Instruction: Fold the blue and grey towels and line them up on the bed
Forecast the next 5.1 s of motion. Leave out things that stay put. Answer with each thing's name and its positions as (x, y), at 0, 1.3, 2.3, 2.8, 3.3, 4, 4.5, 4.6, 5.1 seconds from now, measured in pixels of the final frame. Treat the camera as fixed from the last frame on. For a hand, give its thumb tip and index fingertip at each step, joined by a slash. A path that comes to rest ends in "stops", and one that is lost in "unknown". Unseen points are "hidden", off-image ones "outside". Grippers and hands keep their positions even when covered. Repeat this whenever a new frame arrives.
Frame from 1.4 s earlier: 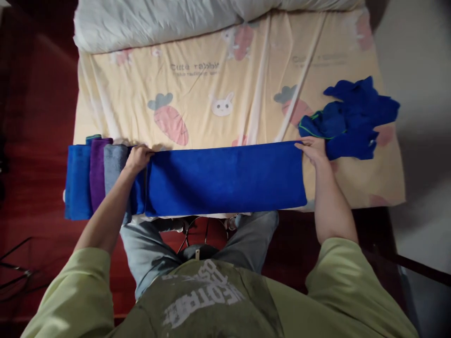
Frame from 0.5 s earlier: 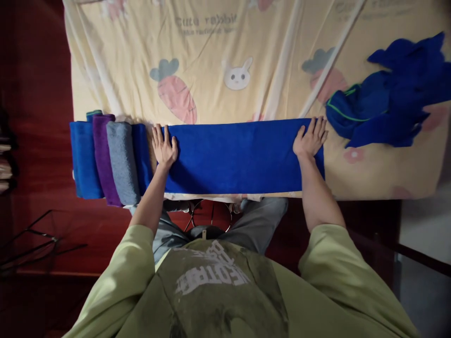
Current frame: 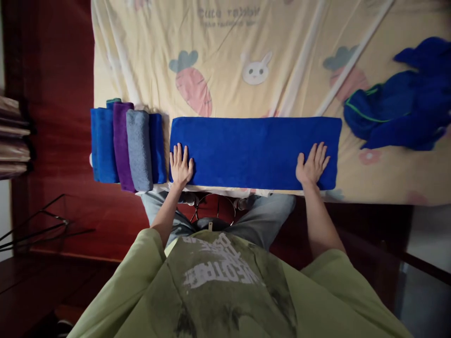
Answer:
blue towel: (254, 152) (241, 150) (241, 150) (241, 150) (241, 150) (244, 152) (246, 154) (248, 153) (246, 148)
left hand: (192, 160)/(186, 147) (165, 222)/(162, 212) (166, 221)/(166, 213) (230, 154)/(236, 153) (251, 119)/(251, 116) (253, 116)/(252, 115) (253, 108)/(253, 107) (253, 106)/(253, 105) (268, 45)/(258, 48)
right hand: (303, 156)/(316, 143) (261, 224)/(256, 219) (247, 187)/(249, 191) (247, 187)/(248, 190) (250, 187)/(247, 185) (249, 186)/(246, 186) (251, 192)/(249, 193) (253, 193)/(250, 195) (295, 204)/(285, 200)

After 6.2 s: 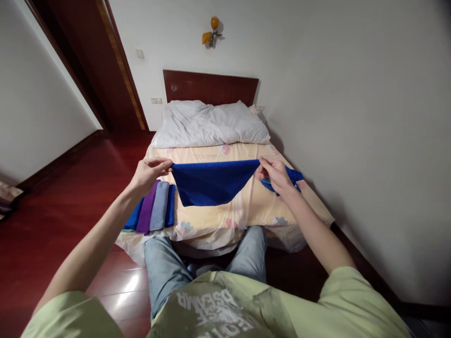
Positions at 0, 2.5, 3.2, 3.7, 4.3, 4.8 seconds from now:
blue towel: (214, 182) (210, 205) stops
left hand: (172, 162)/(170, 163) (189, 222)/(189, 224) (191, 191)/(189, 192) (189, 186)/(189, 187) (201, 215)/(200, 206) (186, 233)/(194, 223)
right hand: (258, 156)/(260, 167) (232, 219)/(236, 225) (225, 201)/(230, 207) (223, 184)/(223, 188) (217, 212)/(215, 204) (234, 226)/(227, 220)

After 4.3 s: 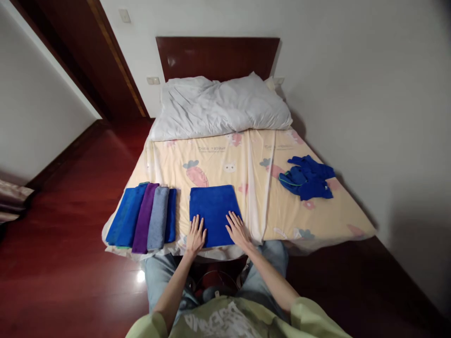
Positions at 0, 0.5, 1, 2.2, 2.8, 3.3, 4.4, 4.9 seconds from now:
left hand: (206, 229)/(205, 217) (190, 251)/(199, 238) (190, 246)/(199, 234) (191, 232)/(192, 231) (192, 232)/(192, 232) (193, 234)/(192, 232) (195, 240)/(200, 228) (190, 248)/(196, 239)
right hand: (226, 225)/(223, 214) (248, 243)/(238, 234) (248, 237)/(241, 230) (243, 222)/(243, 224) (243, 223)/(243, 224) (243, 223)/(243, 224) (242, 234)/(235, 224) (248, 241)/(240, 234)

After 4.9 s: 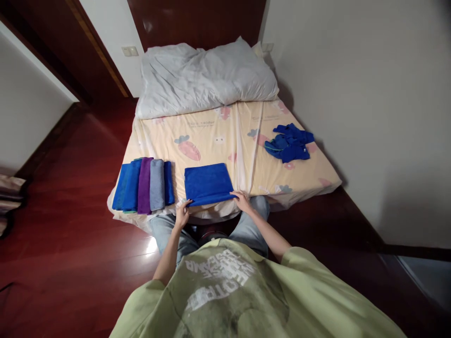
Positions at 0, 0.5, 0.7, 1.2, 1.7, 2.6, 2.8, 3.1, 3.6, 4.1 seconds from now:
left hand: (187, 208)/(192, 201) (186, 195)/(187, 193) (186, 196)/(186, 194) (187, 197)/(187, 196) (187, 198)/(187, 195) (187, 204)/(190, 198) (186, 198)/(186, 194) (186, 194)/(186, 192) (189, 199)/(191, 196) (186, 201)/(192, 194)
right hand: (235, 198)/(229, 194) (232, 188)/(231, 188) (231, 188)/(231, 189) (229, 188)/(230, 190) (230, 190)/(230, 187) (232, 196)/(228, 192) (230, 191)/(229, 188) (228, 186)/(229, 185) (229, 189)/(225, 185) (231, 192)/(225, 187)

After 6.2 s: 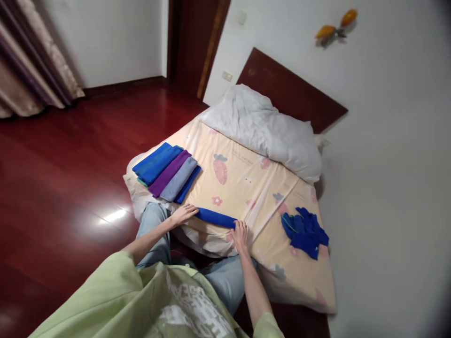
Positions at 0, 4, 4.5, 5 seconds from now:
blue towel: (216, 218) (170, 165) stops
blue towel with white tag: (309, 236) (315, 228) (302, 222) (250, 230)
right hand: (234, 229)/(231, 223) (309, 229)/(317, 228) (275, 216)/(274, 209) (220, 239)/(216, 236)

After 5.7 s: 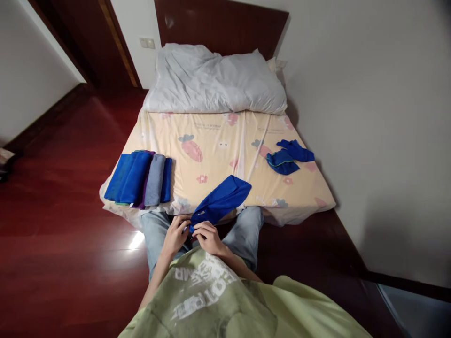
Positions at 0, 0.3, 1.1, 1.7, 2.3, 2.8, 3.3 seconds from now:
blue towel with white tag: (220, 200) (218, 201) (219, 204) (211, 194) (214, 195) (201, 220) (192, 238)
left hand: (187, 226)/(193, 224) (185, 229)/(189, 225) (182, 227)/(187, 228) (168, 217)/(179, 215) (159, 200)/(161, 197) (120, 212)/(130, 209) unknown
right hand: (198, 231)/(192, 237) (192, 232)/(186, 236) (204, 208)/(198, 203) (231, 174)/(231, 172) (256, 174)/(260, 175) (264, 218)/(266, 219) (246, 271)/(243, 268)

